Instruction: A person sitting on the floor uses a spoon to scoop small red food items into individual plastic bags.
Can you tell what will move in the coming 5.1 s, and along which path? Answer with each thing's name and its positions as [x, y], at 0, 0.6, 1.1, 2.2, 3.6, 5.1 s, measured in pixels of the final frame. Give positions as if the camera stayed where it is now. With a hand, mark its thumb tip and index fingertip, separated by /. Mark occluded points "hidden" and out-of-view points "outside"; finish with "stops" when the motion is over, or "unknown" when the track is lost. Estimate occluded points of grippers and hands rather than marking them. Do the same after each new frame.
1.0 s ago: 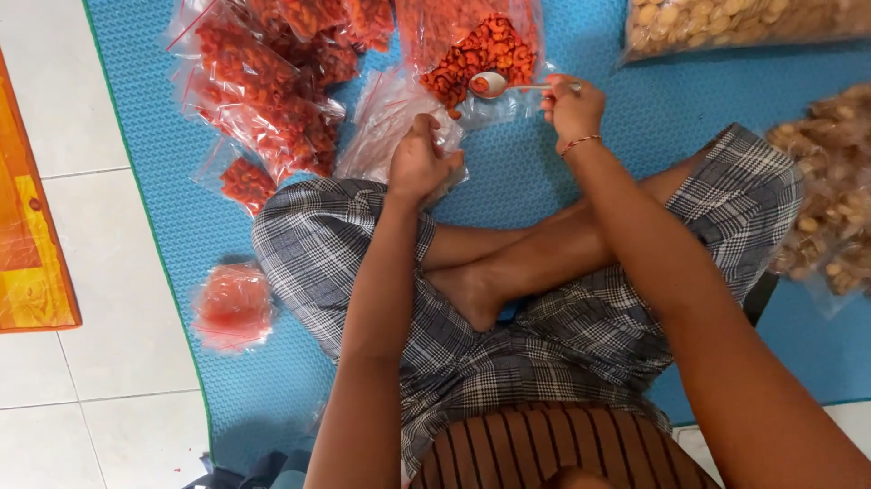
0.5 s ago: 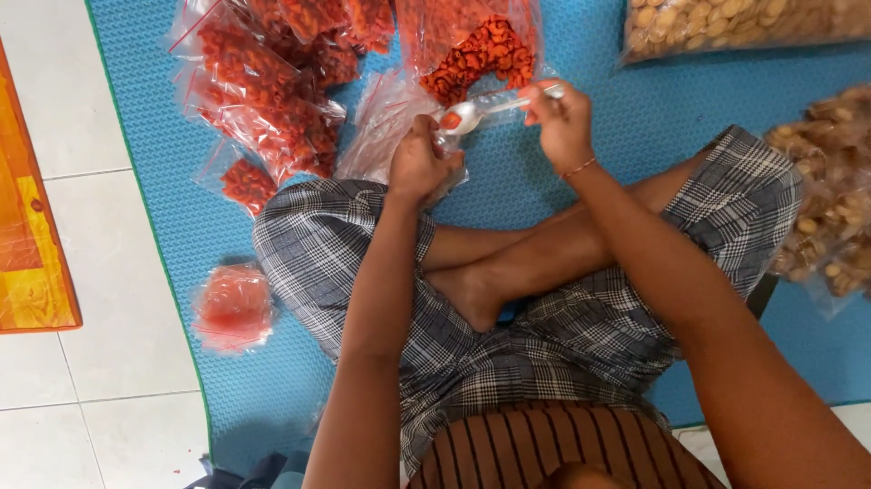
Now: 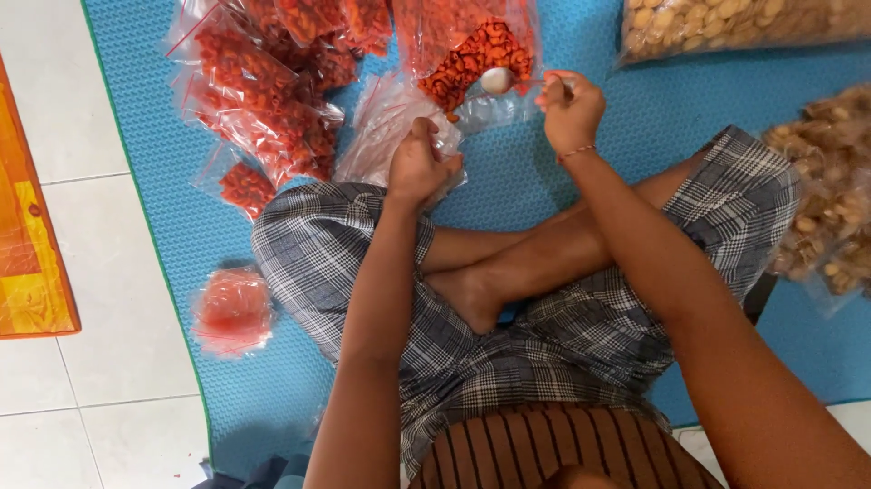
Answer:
metal spoon: [521, 83] [516, 88] [492, 109] hidden [543, 102] [532, 107]
right hand: [552, 82]/[547, 77] [555, 86]/[548, 81] [530, 97]/[522, 97] [549, 87]/[546, 69] [574, 100]/[566, 102] [576, 109]/[561, 106]

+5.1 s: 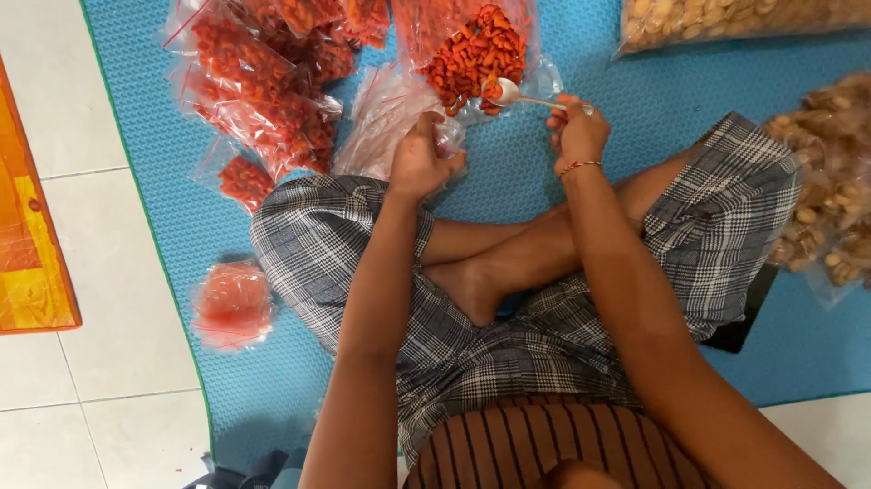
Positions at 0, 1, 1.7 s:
metal spoon: [533, 99] [536, 90] [525, 118]

